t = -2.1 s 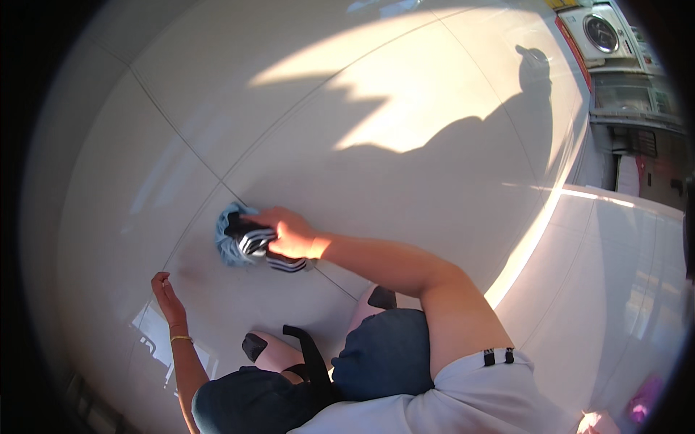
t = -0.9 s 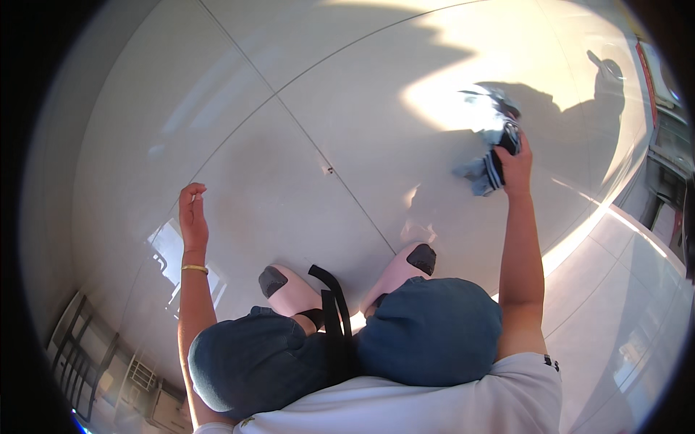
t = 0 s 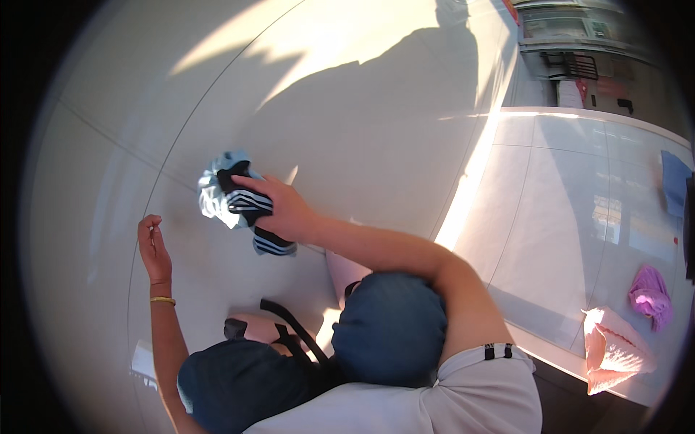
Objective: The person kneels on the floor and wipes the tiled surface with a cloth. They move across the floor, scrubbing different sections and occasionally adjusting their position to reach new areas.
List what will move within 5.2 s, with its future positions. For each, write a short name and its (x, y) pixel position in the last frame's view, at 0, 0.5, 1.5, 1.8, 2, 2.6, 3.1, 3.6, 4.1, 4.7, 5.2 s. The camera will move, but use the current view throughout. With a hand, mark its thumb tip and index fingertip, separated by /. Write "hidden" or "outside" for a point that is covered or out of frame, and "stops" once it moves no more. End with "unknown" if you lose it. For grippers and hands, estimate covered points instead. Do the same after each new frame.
light blue cloth with black striped trim: (239, 199) (420, 157) (254, 171) (309, 181) (420, 213) (313, 156) (422, 197) (441, 158) (364, 31) (330, 54) (218, 30)
left hand: (156, 230)/(159, 221) (168, 204)/(170, 197) (205, 164)/(208, 159) (179, 170)/(183, 165) (199, 167)/(203, 162) (214, 161)/(217, 155) (244, 160)/(248, 155) (229, 161)/(229, 151) (240, 176)/(235, 161) (242, 185)/(237, 172) (245, 182)/(239, 167)
right hand: (259, 223)/(237, 180) (418, 173)/(440, 152) (279, 198)/(269, 172) (333, 206)/(330, 170) (424, 228)/(428, 214) (310, 198)/(322, 159) (422, 208)/(439, 200) (445, 153)/(462, 156) (351, 42)/(370, 25) (328, 72)/(334, 45) (227, 36)/(219, 12)

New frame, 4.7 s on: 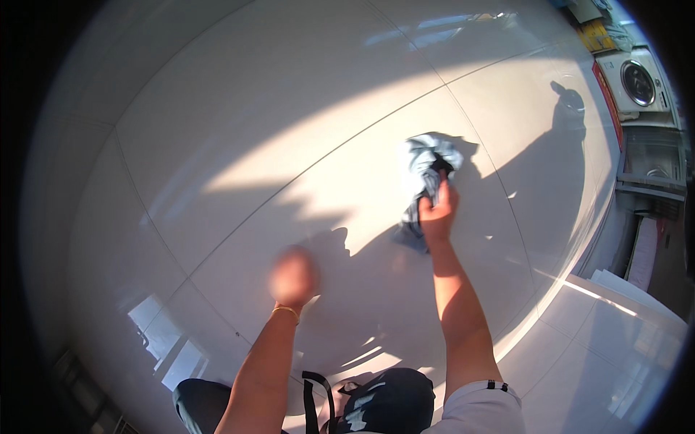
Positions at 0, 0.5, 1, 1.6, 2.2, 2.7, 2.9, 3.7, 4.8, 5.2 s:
light blue cloth with black striped trim: (431, 179) (329, 109) (271, 216) (445, 269) (264, 338) (458, 324) (431, 309) (275, 291) (408, 375) (460, 378)
left hand: (304, 271)/(304, 259) (308, 270)/(307, 257) (308, 271)/(309, 261) (220, 342)/(216, 336) (209, 346)/(206, 339) (186, 335)/(184, 326) (160, 339)/(158, 333) (217, 357)/(211, 352) (208, 347)/(204, 341) (197, 340)/(192, 334)
right hand: (422, 197)/(438, 171) (337, 119)/(334, 89) (298, 240)/(278, 218) (450, 275)/(453, 257) (285, 343)/(262, 333) (446, 327)/(461, 316) (426, 307)/(444, 294) (283, 306)/(272, 285) (407, 382)/(428, 376) (462, 379)/(478, 382)

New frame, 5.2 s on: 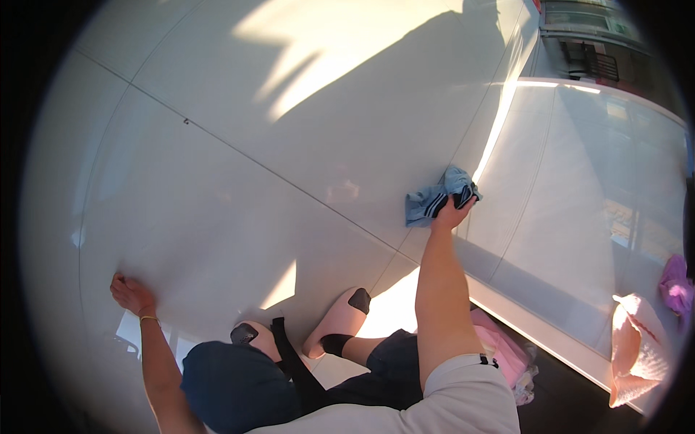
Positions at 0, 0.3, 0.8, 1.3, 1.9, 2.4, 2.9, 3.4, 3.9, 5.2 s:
light blue cloth with black striped trim: (447, 195) (442, 190) (269, 122) (385, 173) (437, 234) (292, 191) (328, 195) (198, 147) (206, 141) (145, 152)
left hand: (125, 277)/(119, 273) (116, 282)/(110, 280) (119, 280)/(112, 278) (134, 259)/(127, 252) (139, 260)/(132, 251) (146, 263)/(139, 253) (153, 293)/(143, 286) (168, 292)/(154, 285) (178, 286)/(166, 277) (176, 373)/(170, 360)
right hand: (451, 193)/(472, 194) (444, 179)/(462, 184) (275, 148)/(277, 127) (398, 173)/(397, 153) (411, 236)/(442, 228) (316, 226)/(308, 193) (315, 232)/(331, 195) (218, 172)/(213, 147) (221, 170)/(218, 138) (158, 174)/(143, 147)

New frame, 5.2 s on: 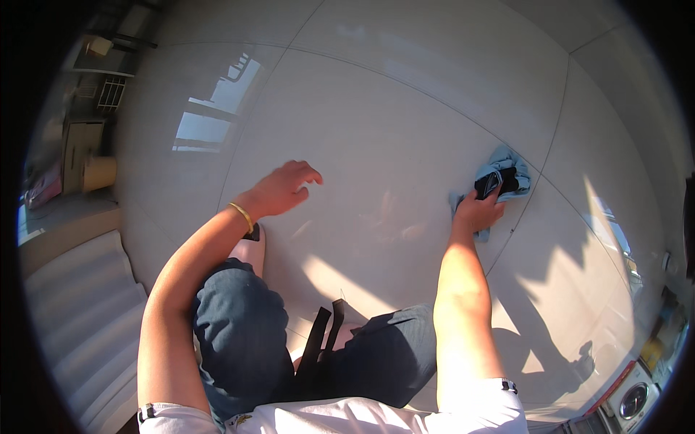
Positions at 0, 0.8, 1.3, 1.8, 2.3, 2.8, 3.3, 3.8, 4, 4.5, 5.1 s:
light blue cloth with black striped trim: (495, 184) (309, 240) (504, 207) (414, 87) (371, 143) (425, 59) (266, 136) (263, 152) (281, 131) (281, 126) (350, 65)
left hand: (300, 192)/(316, 187) (269, 157)/(279, 146) (273, 124)/(274, 113) (273, 133)/(272, 121) (275, 142)/(274, 128) (281, 141)/(279, 126) (225, 128)/(219, 121) (211, 115)/(205, 114) (213, 112)/(207, 111) (214, 108)/(208, 107) (206, 122)/(205, 115)
right hand: (476, 193)/(500, 183) (327, 262)/(313, 237) (500, 205)/(520, 207) (402, 114)/(418, 102) (377, 170)/(389, 146) (414, 71)/(429, 65) (279, 159)/(267, 137) (275, 171)/(264, 151) (281, 153)/(282, 133) (279, 142)/(287, 122) (345, 77)/(363, 65)

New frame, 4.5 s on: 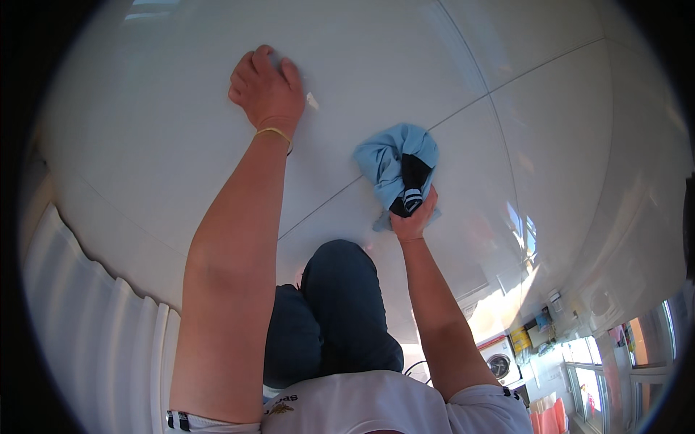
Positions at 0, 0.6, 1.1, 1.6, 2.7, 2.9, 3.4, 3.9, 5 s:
light blue cloth with black striped trim: (401, 170) (502, 147) (372, 25) (462, 89) (322, 47) (322, 47) (323, 53) (328, 49) (368, 55)
left hand: (285, 63)/(267, 49) (247, 72)/(249, 57) (278, 67)/(268, 60) (280, 73)/(269, 63) (280, 88)/(267, 74) (279, 90)/(267, 77) (290, 100)/(272, 87) (280, 98)/(253, 87) (333, 86)/(378, 56)
right hand: (395, 198)/(416, 178) (490, 159)/(510, 162) (375, 73)/(390, 46) (454, 122)/(482, 109) (347, 84)/(338, 48) (341, 79)/(355, 41) (353, 81)/(361, 48) (345, 91)/(349, 44) (378, 136)/(417, 135)

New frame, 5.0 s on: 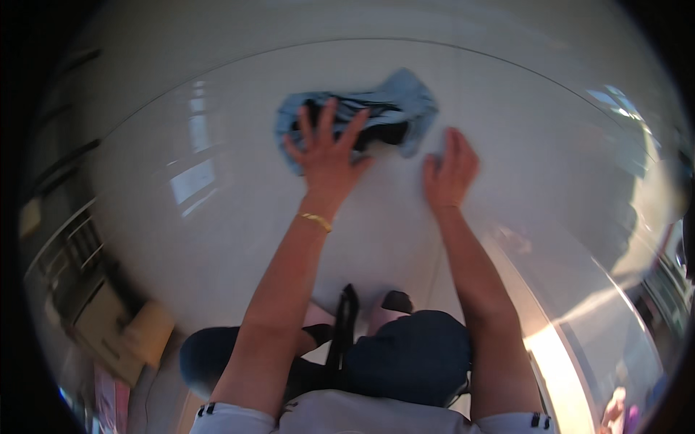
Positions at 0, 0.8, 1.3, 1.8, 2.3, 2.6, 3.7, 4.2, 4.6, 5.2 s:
light blue cloth with black striped trim: (356, 119) (137, 128) (159, 146) (371, 192) (151, 238) (163, 249) (284, 142) (320, 72) (355, 149) (417, 115)
left hand: (363, 158)/(361, 115) (135, 143)/(123, 131) (170, 149)/(151, 148) (357, 203)/(358, 170) (157, 252)/(151, 247) (170, 250)/(159, 254) (277, 153)/(270, 119) (313, 94)/(303, 53) (341, 181)/(344, 141) (391, 138)/(390, 93)
right hand: (428, 157)/(449, 129) (433, 155)/(445, 129) (438, 154)/(448, 129) (435, 150)/(443, 126) (440, 148)/(446, 125) (440, 148)/(447, 123) (319, 172)/(295, 130) (345, 80)/(309, 47) (388, 164)/(352, 141) (455, 122)/(436, 86)

